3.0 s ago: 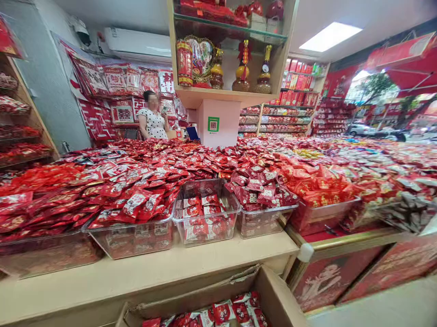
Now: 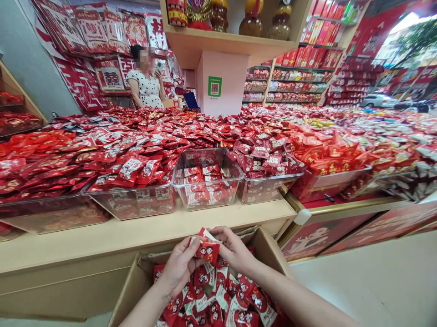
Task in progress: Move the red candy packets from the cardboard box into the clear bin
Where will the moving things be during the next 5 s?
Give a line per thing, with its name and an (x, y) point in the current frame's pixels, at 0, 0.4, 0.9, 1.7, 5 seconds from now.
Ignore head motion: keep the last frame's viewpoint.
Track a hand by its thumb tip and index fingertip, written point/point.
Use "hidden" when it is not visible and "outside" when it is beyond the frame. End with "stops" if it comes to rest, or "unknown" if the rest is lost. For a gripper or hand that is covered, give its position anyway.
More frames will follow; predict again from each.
red and white candy packet: (206, 252) (199, 246) (196, 277) (189, 286) hidden
left hand: (200, 241)/(204, 239) (192, 236)/(194, 234) (204, 244)/(206, 242) (205, 251)/(208, 248) unknown
right hand: (213, 244)/(210, 235) (216, 240)/(218, 237) (217, 250)/(212, 246) (224, 231)/(223, 225) (202, 167)/(204, 165)

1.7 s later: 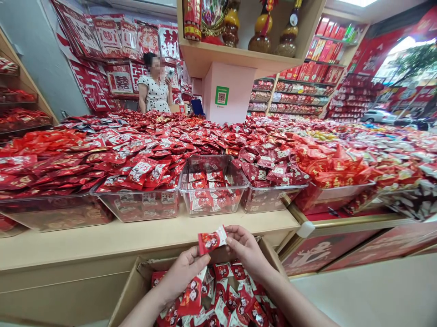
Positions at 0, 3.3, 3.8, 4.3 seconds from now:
red and white candy packet: (192, 293) hidden hidden (195, 265)
right hand: (229, 238)/(227, 231) (207, 172)/(209, 170) (194, 178)/(193, 179) unknown

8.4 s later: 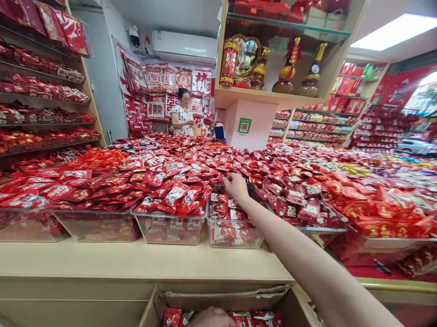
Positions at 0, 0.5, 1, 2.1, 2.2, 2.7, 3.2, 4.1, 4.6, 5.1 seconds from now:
red and white candy packet: hidden hidden hidden (238, 319) (242, 306) (245, 311) (245, 299) (252, 252) hidden hidden

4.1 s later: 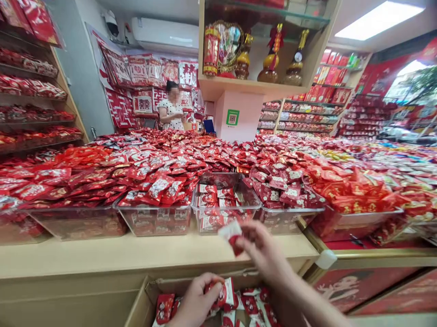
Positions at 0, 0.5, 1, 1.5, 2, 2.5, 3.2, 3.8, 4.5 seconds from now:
red and white candy packet: (224, 294) (222, 296) (221, 298) (220, 298) (215, 284) (217, 283) (222, 286) (219, 281) (222, 271)
left hand: (222, 285)/(226, 287) (221, 290)/(227, 291) (222, 289)/(228, 290) (221, 291)/(228, 293) (218, 287)/(220, 271) (223, 280)/(219, 266) (226, 289)/(231, 282) (224, 283)/(222, 275) (220, 273)/(220, 271)
right hand: (240, 239)/(235, 229) (215, 211)/(208, 211) unknown

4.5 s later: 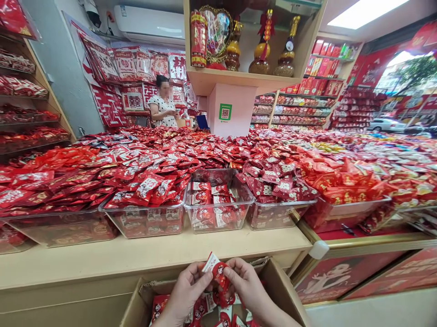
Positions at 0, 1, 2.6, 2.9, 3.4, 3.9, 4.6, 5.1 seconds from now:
red and white candy packet: hidden hidden (219, 309) (225, 279) (229, 276) (225, 286) (216, 289) hidden
red and white candy packet: hidden hidden hidden (215, 306) outside (209, 320) (200, 306) (204, 300)
left hand: (213, 272)/(214, 270) (210, 283)/(213, 279) outside/(228, 288) (227, 308)/(224, 266) (231, 295)/(236, 303) (224, 286)/(221, 300) (210, 269)/(215, 292) (210, 272)/(217, 284)
right hand: (225, 270)/(226, 276) (206, 200)/(209, 199) (216, 317)/(209, 299) (226, 280)/(222, 267) (232, 269)/(234, 249) (225, 282)/(226, 272) (221, 298)/(225, 290) (224, 179)/(225, 182)

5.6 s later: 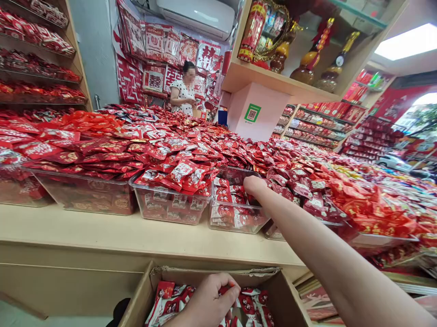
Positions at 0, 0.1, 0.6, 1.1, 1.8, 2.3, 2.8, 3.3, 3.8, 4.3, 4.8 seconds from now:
red and white candy packet: (225, 292) (225, 294) (228, 293) (225, 273) (232, 267) (238, 295) (234, 272) (235, 267) hidden hidden hidden
left hand: (240, 288)/(241, 297) (240, 289)/(241, 299) (234, 292)/(241, 285) (230, 264)/(228, 252) (235, 271)/(232, 262) (241, 288)/(235, 265) (228, 261)/(224, 245) (233, 271)/(227, 254) (230, 275)/(231, 275) (229, 290)/(235, 293) (228, 296)/(236, 299)
right hand: (242, 186)/(245, 184) (243, 187)/(246, 185) (246, 176)/(246, 178) (231, 292)/(229, 300) (243, 269)/(240, 271) (245, 285)/(239, 274) (244, 257)/(247, 258) (246, 270)/(248, 255) (249, 174)/(245, 169) (237, 180)/(239, 178) unknown

